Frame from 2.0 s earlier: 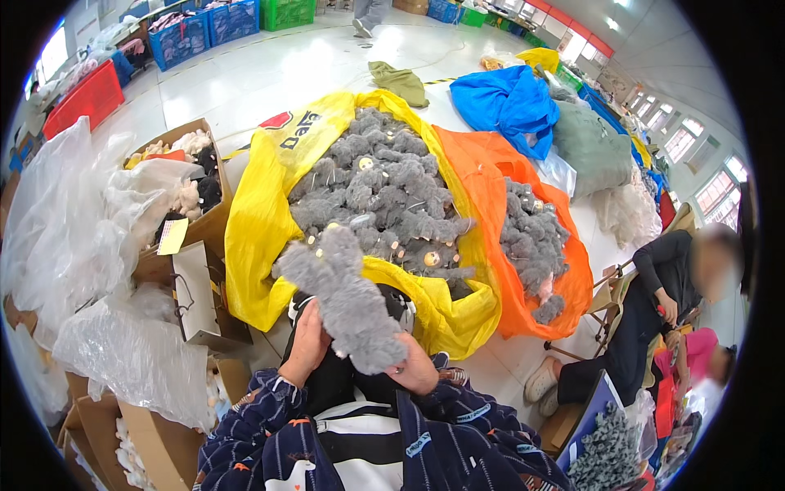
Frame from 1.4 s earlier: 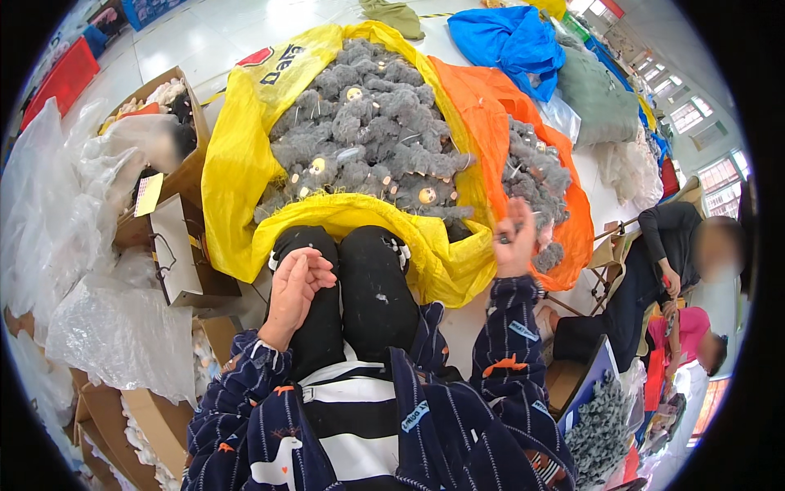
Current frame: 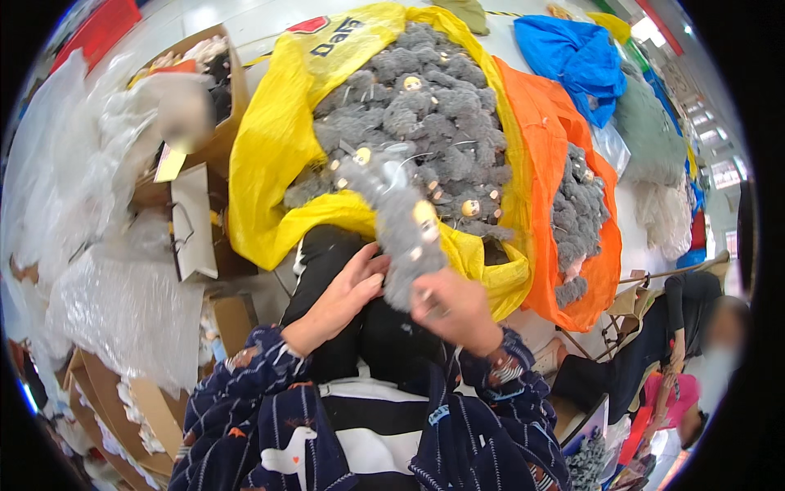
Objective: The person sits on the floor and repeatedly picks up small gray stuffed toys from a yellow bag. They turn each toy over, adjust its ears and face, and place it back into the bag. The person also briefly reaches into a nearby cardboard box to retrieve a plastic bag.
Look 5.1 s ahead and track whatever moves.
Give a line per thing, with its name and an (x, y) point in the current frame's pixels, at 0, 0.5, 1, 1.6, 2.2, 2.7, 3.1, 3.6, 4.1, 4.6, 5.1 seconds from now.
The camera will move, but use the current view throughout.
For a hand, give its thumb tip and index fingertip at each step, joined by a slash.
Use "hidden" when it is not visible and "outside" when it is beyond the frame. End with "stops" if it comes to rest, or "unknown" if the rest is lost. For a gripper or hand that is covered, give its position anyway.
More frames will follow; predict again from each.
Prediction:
gray plush bunny doll: (405, 233) (385, 313) (385, 330) (390, 327) (385, 331) (387, 325) (381, 326) stops
small thread snips: (433, 303) (449, 289) (447, 305) (474, 301) (404, 294) (449, 285) (419, 298) (418, 300) (417, 294) stops
left hand: (378, 277)/(382, 247) (378, 313)/(392, 288) (394, 363)/(389, 302) (390, 346)/(391, 300) (393, 345)/(391, 296) (393, 344)/(391, 295) (392, 343)/(388, 288) (371, 270)/(381, 257) unknown
right hand: (416, 299)/(419, 285) (418, 292)/(417, 281) (405, 304)/(415, 283) (442, 294)/(439, 285) (400, 298)/(403, 280) (418, 289)/(425, 288) (404, 302)/(417, 277) (400, 297)/(414, 275) (398, 290)/(413, 268) (398, 286)/(411, 268) unknown

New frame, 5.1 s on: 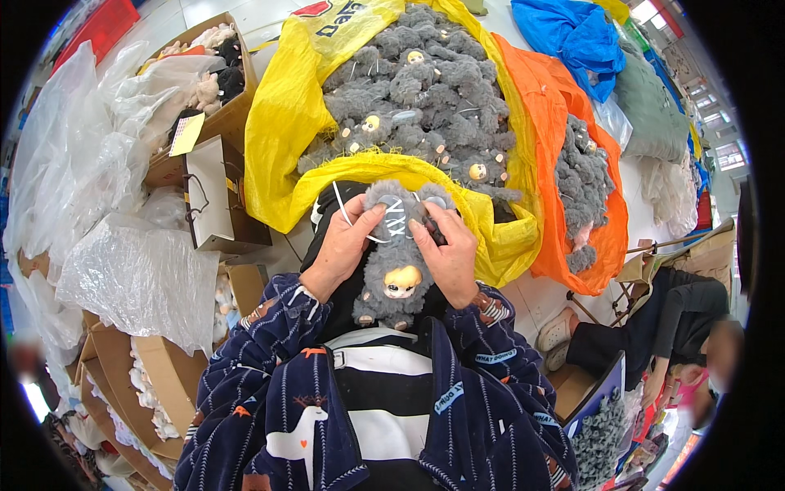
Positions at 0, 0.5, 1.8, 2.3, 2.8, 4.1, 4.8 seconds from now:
gray plush bunny doll: (396, 258) (398, 258) (397, 257) (397, 258) (395, 258) (377, 211) (381, 199)
small thread snips: (431, 226) (431, 225) (429, 227) (429, 229) (429, 232) (439, 275) (426, 275)

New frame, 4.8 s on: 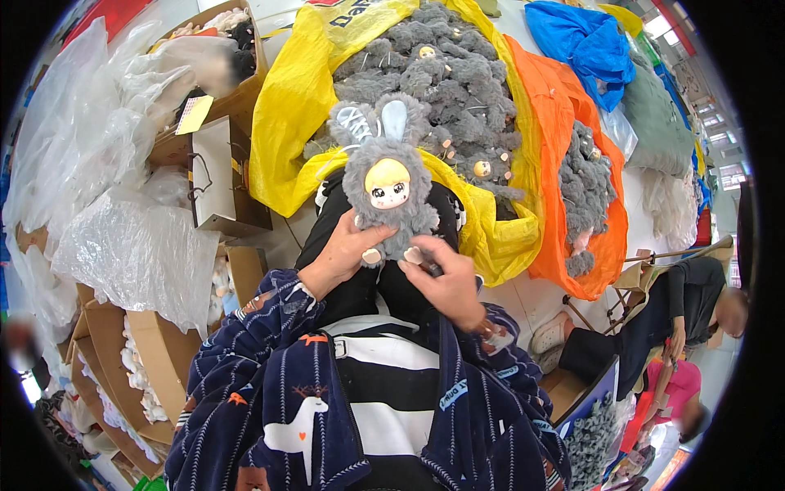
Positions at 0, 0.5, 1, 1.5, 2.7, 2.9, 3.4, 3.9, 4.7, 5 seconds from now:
gray plush bunny doll: (386, 184) (348, 183) (377, 197) (532, 170) hidden hidden hidden hidden hidden hidden
gray plush bunny doll: hidden hidden hidden hidden (441, 126) (421, 174) (415, 233) (419, 242) (406, 226) (401, 207)
small thread snips: (428, 263) (399, 268) (434, 234) hidden (474, 144) (445, 250) (470, 196) (492, 209) (491, 184) (452, 243)
left hand: (392, 231)/(395, 207) (348, 199)/(364, 182) (391, 227)/(386, 195) (363, 176)/(396, 188) (390, 177)/(406, 172) (394, 182)/(410, 176) (402, 267)/(414, 236) (406, 278)/(408, 244) (396, 264)/(400, 235) (404, 256)/(405, 222)
right hand: (413, 260)/(420, 241) (400, 263)/(393, 251) (398, 256)/(414, 227) (557, 224)/(546, 217) (455, 158)/(449, 148) (447, 242)/(435, 228) (440, 199)/(436, 187) (470, 197)/(466, 189) (454, 187)/(458, 183) (432, 243)/(434, 237)

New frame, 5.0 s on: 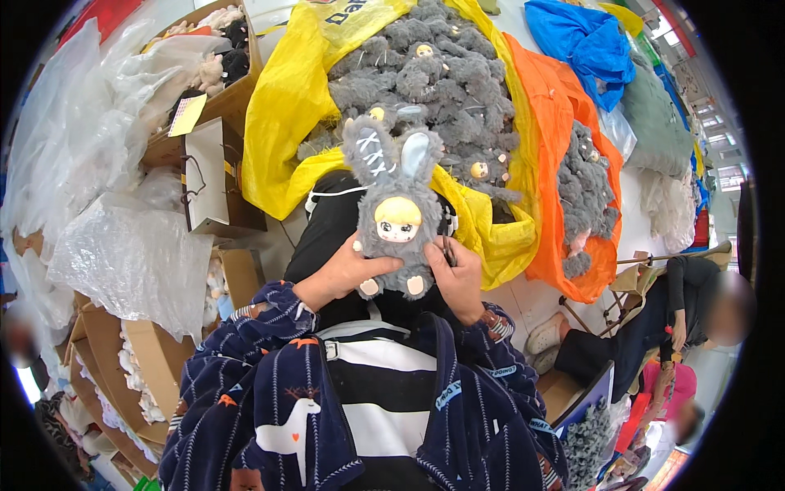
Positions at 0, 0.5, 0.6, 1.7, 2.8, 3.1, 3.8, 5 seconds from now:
gray plush bunny doll: (396, 214) (403, 201) (400, 199) (384, 196) (367, 191) (359, 187) (379, 188) hidden
small thread snips: (448, 250) (462, 237) (485, 241) (425, 269) (452, 246) (403, 269) (436, 247) hidden
left hand: (398, 263)/(400, 229) (406, 246)/(407, 224) (407, 246)/(408, 226) (399, 234)/(403, 215) (395, 224)/(393, 202) (372, 215)/(385, 194) (391, 224)/(385, 193) (396, 230)/(409, 225)
right hand: (427, 251)/(429, 244) (447, 235)/(437, 229) (456, 237)/(453, 224) (414, 262)/(422, 249) (420, 247)/(425, 238) (403, 257)/(398, 249) (394, 258)/(417, 227) (443, 161)/(445, 162)

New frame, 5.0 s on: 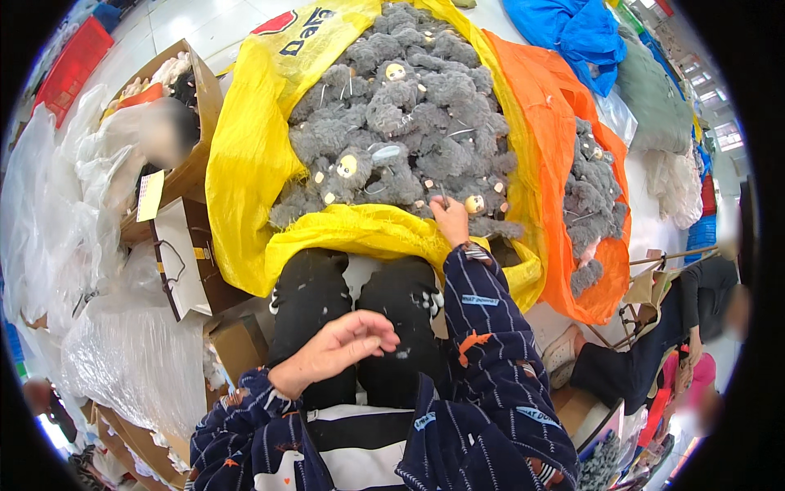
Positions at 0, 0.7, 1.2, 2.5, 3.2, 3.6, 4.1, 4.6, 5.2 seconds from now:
gray plush bunny doll: (400, 188) (397, 185) (380, 293) (385, 319) (376, 307) (366, 303) (381, 301) (392, 313) (373, 317)
small thread snips: hidden hidden (425, 378) (435, 357) (454, 346) (440, 351) (442, 348) (439, 357) (383, 375)
left hand: (373, 340)/(388, 328) (362, 341)/(385, 327) (355, 327)/(385, 305) (382, 358)/(383, 329) (383, 345)/(378, 314) (378, 342)/(378, 312) (371, 364)/(345, 287) (391, 336)/(390, 290) (404, 324)/(397, 293)
right hand: (432, 203)/(435, 201) (411, 194)/(425, 179) (405, 375)/(408, 363) (411, 360)/(421, 348) (423, 352)/(422, 332) (417, 350)/(422, 344) (411, 357)/(415, 342) (419, 368)/(420, 356) (385, 376)/(388, 370)

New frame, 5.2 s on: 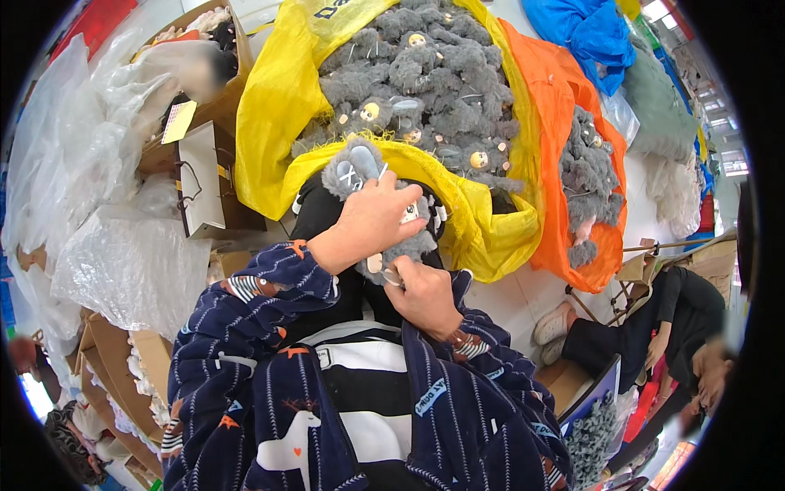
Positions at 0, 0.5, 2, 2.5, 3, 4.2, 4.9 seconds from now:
gray plush bunny doll: (390, 214) (390, 190) (404, 189) (410, 188) (414, 196) (403, 189) (375, 185)
small thread snips: (394, 277) (421, 282) (468, 239) (396, 291) (435, 255) (475, 262) (466, 254)
left hand: (418, 224)/(412, 196) (365, 214)/(365, 185) (403, 228)/(398, 196) (405, 228)/(399, 195) (405, 234)/(407, 204) (401, 231)/(407, 193) (386, 228)/(389, 198)
right hand: (395, 280)/(399, 270) (422, 274)/(415, 262) (439, 238)/(444, 223) (404, 293)/(397, 279) (418, 258)/(428, 239) (446, 260)/(448, 253) (438, 252)/(434, 261)

